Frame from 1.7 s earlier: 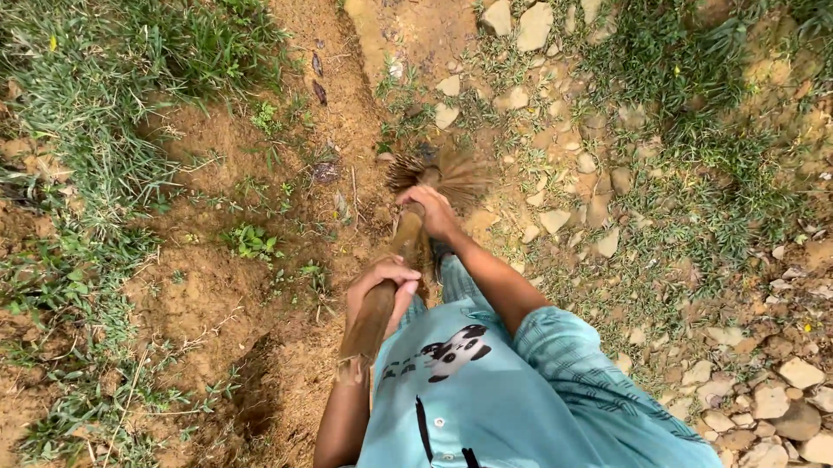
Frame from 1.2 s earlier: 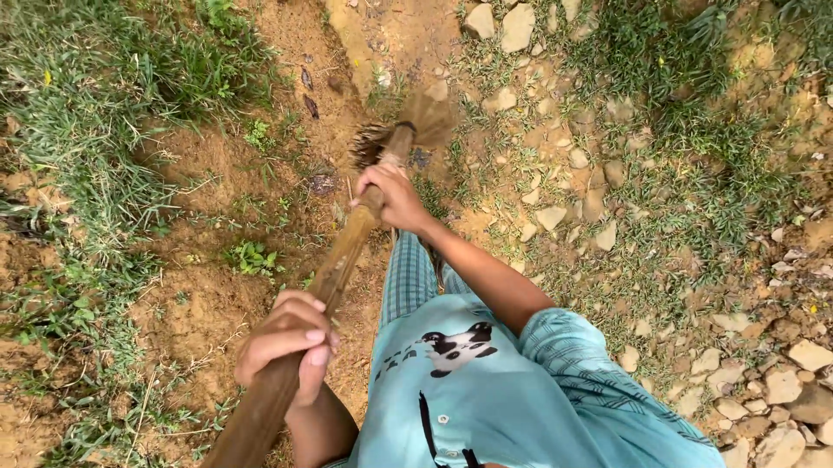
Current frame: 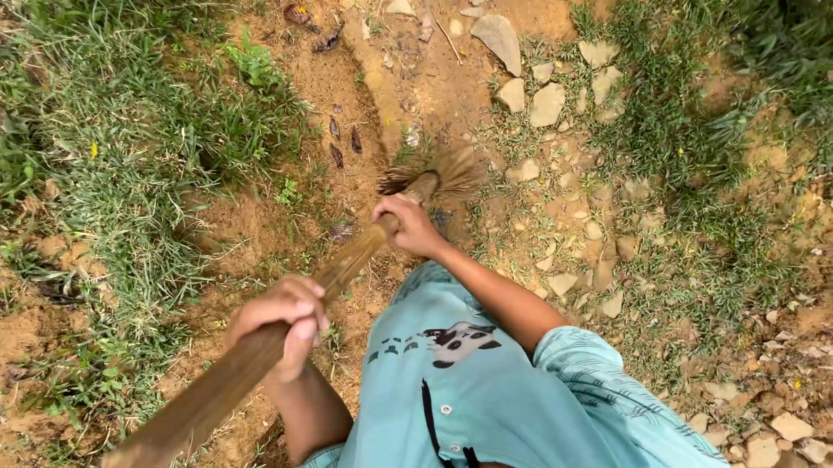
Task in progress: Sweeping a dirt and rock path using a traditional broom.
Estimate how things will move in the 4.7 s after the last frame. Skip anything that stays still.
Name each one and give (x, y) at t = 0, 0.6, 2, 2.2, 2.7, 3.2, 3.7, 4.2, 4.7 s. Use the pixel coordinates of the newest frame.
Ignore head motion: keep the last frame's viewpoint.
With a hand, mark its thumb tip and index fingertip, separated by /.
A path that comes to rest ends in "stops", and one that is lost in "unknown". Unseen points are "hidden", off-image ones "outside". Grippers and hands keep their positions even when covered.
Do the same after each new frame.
wooden-handled straw broom: (375, 237) (483, 206) (544, 135) (571, 128) (562, 191) (564, 123) (519, 160) (569, 141) (574, 191)
left hand: (316, 321)/(303, 310) (484, 237)/(481, 228) (636, 199)/(629, 185) (633, 256)/(631, 237) (587, 202)/(586, 192) (634, 234)/(626, 222) (554, 189)/(554, 179) (634, 223)/(628, 204) (609, 236)/(609, 227)
right hand: (377, 231)/(376, 218) (485, 206)/(480, 193) (485, 141)/(495, 130) (498, 151)/(512, 136) (532, 203)/(535, 191) (491, 139)/(505, 126) (489, 171)/(489, 162) (505, 157)/(520, 145) (544, 179)/(549, 172)

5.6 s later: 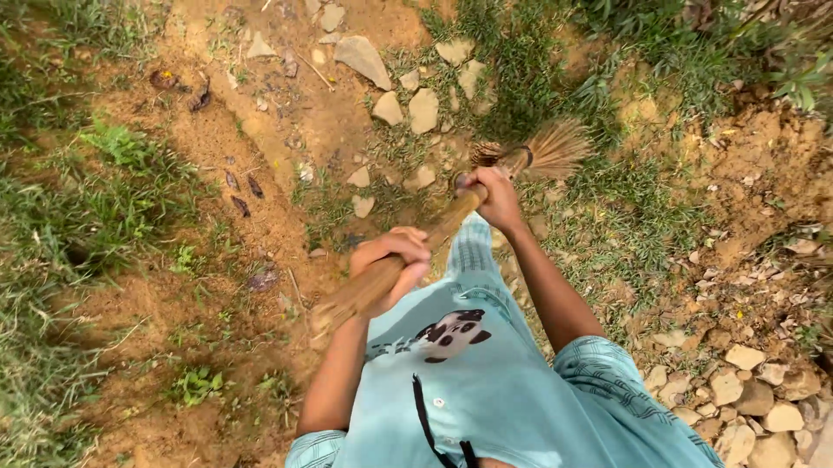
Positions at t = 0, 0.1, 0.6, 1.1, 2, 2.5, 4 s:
wooden-handled straw broom: (462, 208) (509, 188) (502, 95) (531, 84) (346, 39) (258, 28) outside
left hand: (427, 268)/(421, 257) (490, 230)/(487, 219) (576, 127)/(572, 110) (537, 85)/(524, 77) (317, 60)/(296, 38) (296, 42)/(278, 11) outside
right hand: (456, 193)/(468, 185) (498, 182)/(506, 172) (463, 115)/(466, 106) (503, 110)/(502, 94) (341, 81)/(349, 70) (262, 64)/(265, 50) outside

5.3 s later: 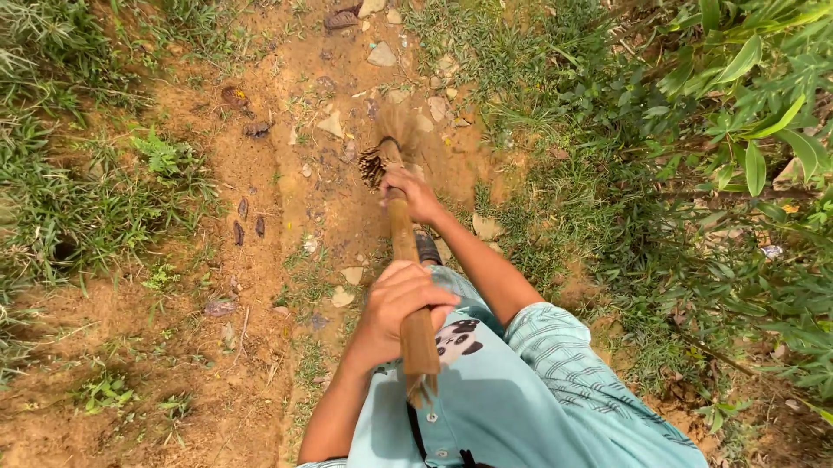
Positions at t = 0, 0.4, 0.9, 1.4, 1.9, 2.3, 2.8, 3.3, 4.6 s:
wooden-handled straw broom: (400, 218) (409, 216) (341, 229) (386, 204) (313, 250) (281, 300) (247, 348) (229, 391) (194, 420)
left hand: (449, 309)/(447, 300) (402, 289)/(395, 281) (388, 280)/(381, 271) (389, 257)/(381, 247) (363, 279)/(351, 270) (281, 399)/(260, 399) (274, 405)/(257, 401) outside outside
right hand: (380, 202)/(386, 193) (404, 199)/(410, 188) (332, 229)/(334, 219) (381, 191)/(391, 182) (299, 240)/(298, 234) (298, 291)/(304, 270) (258, 338)/(262, 324) (262, 367)/(268, 347) (217, 398)/(225, 381)

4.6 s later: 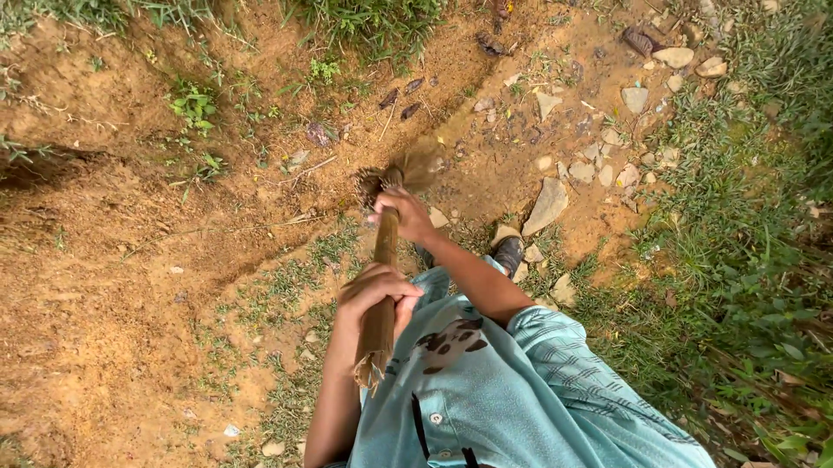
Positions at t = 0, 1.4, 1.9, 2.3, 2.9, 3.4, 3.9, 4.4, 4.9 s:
wooden-handled straw broom: (387, 230) (480, 118) (491, 111) (477, 63) (507, 82) (573, 34) outside outside outside
left hand: (411, 291)/(410, 288) (517, 191)/(507, 167) (514, 127)/(516, 116) (549, 103)/(542, 77) (548, 97)/(555, 79) (592, 42)/(598, 17) outside outside outside
right hand: (366, 221)/(380, 214) (441, 144)/(449, 127) (468, 124)/(464, 111) (433, 99)/(442, 86) (474, 100)/(476, 92) (516, 71)/(530, 64) (535, 30)/(539, 23) outside outside

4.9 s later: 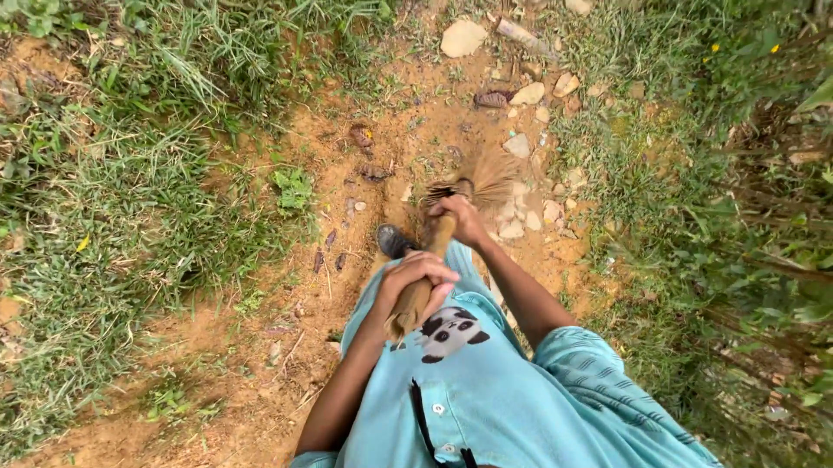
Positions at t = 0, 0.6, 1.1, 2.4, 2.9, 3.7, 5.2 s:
wooden-handled straw broom: (442, 231) (443, 198) (453, 188) (389, 199) (446, 161) (346, 180) (289, 260)
left hand: (455, 284)/(453, 276) (455, 303)/(445, 288) (494, 230)/(496, 222) (499, 308)/(491, 296) (473, 210)/(470, 205) (337, 244)/(321, 241) (292, 288)/(262, 291)
right hand: (431, 222)/(434, 214) (415, 207)/(424, 193) (428, 192)/(429, 184) (368, 227)/(371, 211) (436, 172)/(432, 161) (362, 181)/(353, 173) (322, 268)/(315, 259)

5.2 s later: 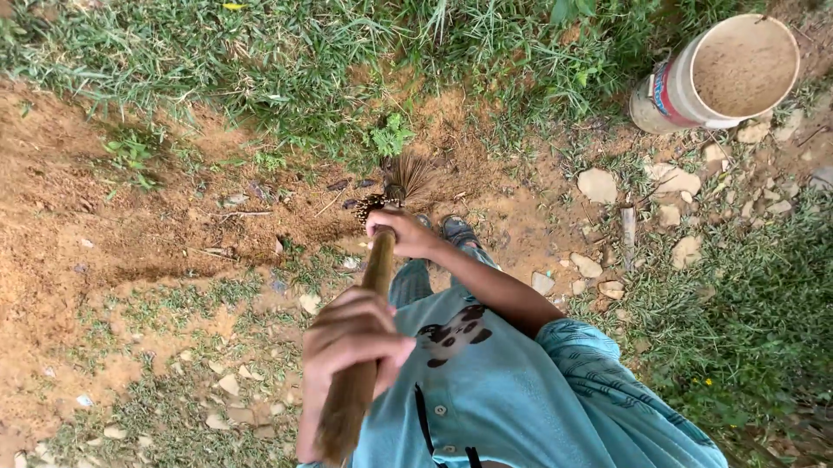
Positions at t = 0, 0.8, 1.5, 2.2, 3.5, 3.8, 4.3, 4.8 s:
wooden-handled straw broom: (381, 250) (347, 259) (386, 258) (247, 353) (132, 455) (117, 458) (95, 395) (33, 374)
left hand: (415, 346)/(407, 340) (390, 302)/(382, 292) (362, 313)/(353, 309) outside/(153, 459) outside outside outside outside
right hand: (370, 243)/(373, 233) (342, 258)/(340, 249) (404, 245)/(397, 240) (294, 322)/(290, 317) (221, 400)/(208, 400) (186, 423)/(176, 418) (173, 369)/(167, 351) (97, 364)/(94, 349)

